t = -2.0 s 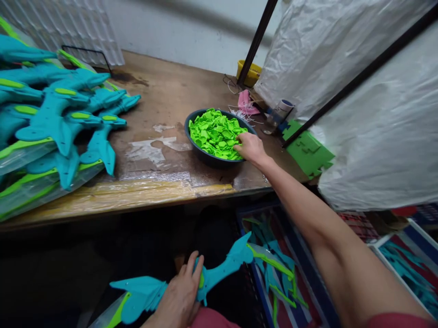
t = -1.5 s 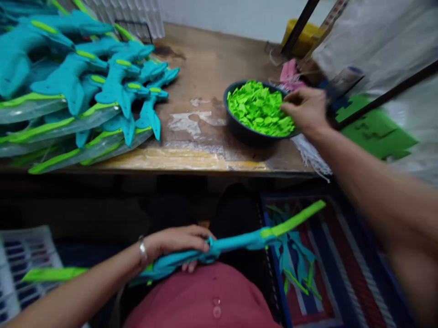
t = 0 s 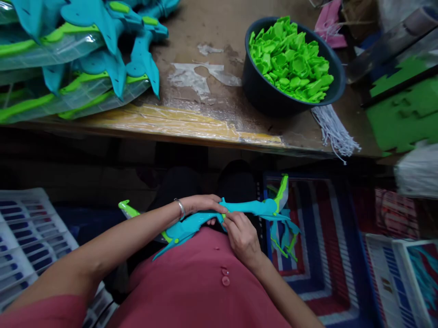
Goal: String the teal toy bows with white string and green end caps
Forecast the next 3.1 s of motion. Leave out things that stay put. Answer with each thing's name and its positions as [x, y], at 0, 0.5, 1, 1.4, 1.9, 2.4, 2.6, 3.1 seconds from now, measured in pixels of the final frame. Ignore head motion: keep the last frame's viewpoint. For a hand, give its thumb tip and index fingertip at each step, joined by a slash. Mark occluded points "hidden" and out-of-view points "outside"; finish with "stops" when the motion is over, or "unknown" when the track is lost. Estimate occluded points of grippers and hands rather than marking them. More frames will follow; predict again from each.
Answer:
teal toy bow with green tips: [222, 210] [224, 212] [221, 216] [215, 216] [170, 172] hidden [168, 212] [149, 220]
green plastic cap: [224, 217] [224, 218] [221, 223] [215, 220] [168, 177] hidden [179, 205] [153, 215]
white string: hidden hidden hidden hidden [341, 112] [331, 123] [245, 170] [228, 226]
left hand: [230, 213]/[223, 216] [232, 214]/[222, 213] [224, 220]/[218, 215] [216, 226]/[213, 217] [165, 195]/[166, 157] [116, 151]/[59, 92] [214, 212]/[202, 181] [215, 231]/[202, 205]
right hand: [225, 223]/[220, 222] [228, 229]/[220, 221] [324, 129]/[317, 127] [325, 126]/[320, 127] [345, 121]/[342, 119] [331, 138]/[327, 140] [270, 191]/[264, 193] [231, 198]/[222, 203]

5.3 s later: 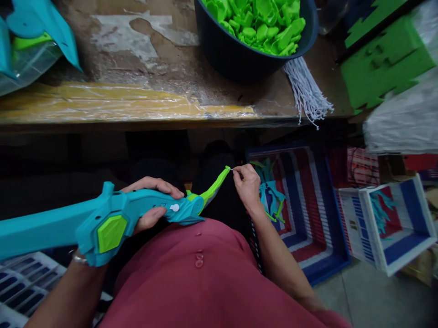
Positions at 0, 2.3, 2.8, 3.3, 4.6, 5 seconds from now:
teal toy bow with green tips: [108, 228] [187, 216] [209, 200] [197, 214] [52, 278] [61, 256]
green plastic cap: [111, 233] [190, 224] [211, 205] [198, 220] hidden hidden
white string: [232, 169] [267, 183] [289, 186] [266, 193] [50, 289] [141, 260]
left hand: [169, 217]/[168, 192] [131, 208]/[135, 165] [94, 176]/[105, 156] [36, 159]/[76, 163] outside/[97, 260] outside/[102, 241]
right hand: [237, 171]/[231, 171] [273, 183]/[274, 184] [291, 187]/[295, 189] [277, 177]/[274, 178] [87, 265]/[56, 271] [56, 285]/[38, 277]

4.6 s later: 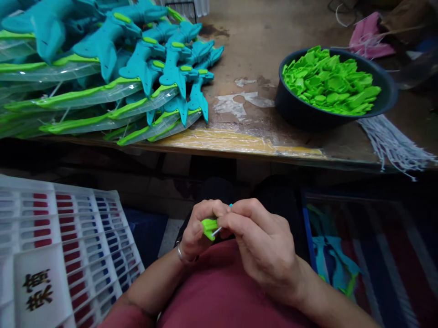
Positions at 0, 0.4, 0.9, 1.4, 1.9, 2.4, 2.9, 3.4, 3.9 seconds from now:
teal toy bow with green tips: [212, 228] [212, 219] [303, 249] [266, 243] [291, 245] [266, 247] [258, 244] [258, 246] [252, 245]
white string: [217, 231] [265, 235] [336, 239] [259, 195] [325, 219] [325, 219] [332, 226] [331, 223] [327, 223]
left hand: [202, 221]/[221, 231] [204, 209]/[220, 221] [220, 197]/[237, 197] [231, 191]/[236, 190] [231, 198]/[236, 201] [227, 200]/[236, 201] [231, 196]/[234, 208] stops
right hand: [234, 226]/[218, 224] [225, 229]/[212, 223] [230, 202]/[226, 195] [280, 184]/[281, 187] [240, 201]/[234, 202] [234, 194]/[239, 202] [243, 200]/[234, 204] [243, 195]/[239, 202] [244, 198]/[239, 201]

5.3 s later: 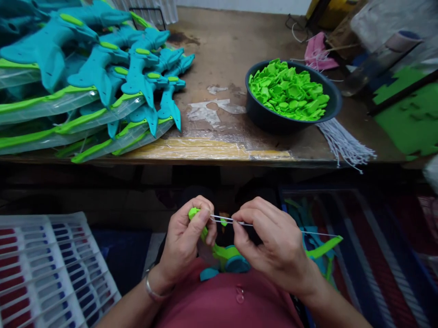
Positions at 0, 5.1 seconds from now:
right hand: [240, 221]/[235, 227] [215, 262]/[206, 258]

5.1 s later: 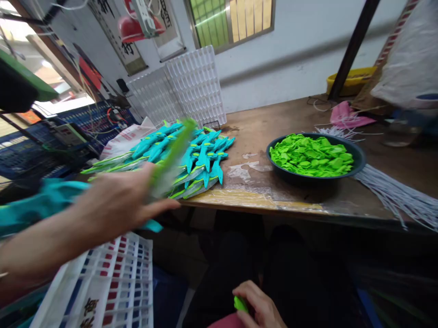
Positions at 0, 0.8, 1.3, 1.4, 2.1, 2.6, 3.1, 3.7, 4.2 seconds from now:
teal toy bow with green tips: [48, 205] [272, 292] [272, 279] [271, 280] [271, 278] [274, 280] [274, 279] [275, 281] [265, 287]
green plastic cap: [240, 304] outside [282, 293] [279, 288] [273, 278] [272, 276] [274, 278] [274, 280] hidden
left hand: [177, 197]/[160, 181] [377, 299]/[358, 287] [268, 272]/[269, 258] [268, 277]/[267, 257] [273, 278]/[274, 265] [275, 280]/[274, 272] [275, 277]/[273, 263] [260, 293]/[279, 276] [252, 295]/[257, 297]
right hand: [240, 308]/[231, 299] outside/[318, 326] [281, 297]/[279, 291] [279, 292]/[276, 287] [272, 286]/[270, 285] [285, 302]/[268, 277] [286, 303]/[270, 284] [307, 163]/[306, 162] unknown

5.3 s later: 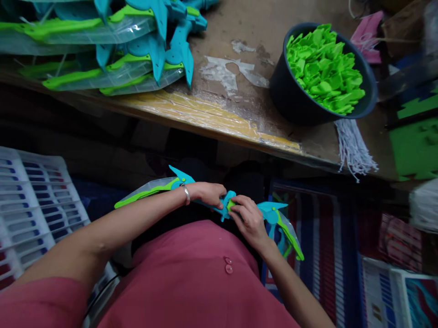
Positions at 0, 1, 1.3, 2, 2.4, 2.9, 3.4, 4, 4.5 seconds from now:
teal toy bow with green tips: [227, 204] [231, 200] [229, 202] [218, 204] [211, 209] [219, 207] [219, 207] [206, 210] [210, 211]
green plastic cap: [231, 206] [231, 201] [229, 205] [217, 205] [211, 209] [213, 209] [216, 209] [201, 213] hidden
white string: hidden hidden hidden [344, 158] [344, 163] [293, 207] [279, 229] [330, 257] [302, 209]
left hand: [220, 208]/[219, 206] [228, 206]/[221, 203] [225, 207]/[220, 205] [205, 205]/[220, 195] [196, 204]/[214, 196] [262, 217]/[256, 221] [226, 241]/[226, 252] [218, 204]/[217, 195] [218, 210]/[212, 207]
right hand: [231, 211]/[230, 210] [240, 217]/[225, 205] [234, 222]/[223, 207] [336, 168]/[343, 171] [333, 172]/[332, 179] [244, 238]/[237, 231] [318, 203]/[312, 198] [408, 251]/[407, 248] [312, 213]/[303, 214]

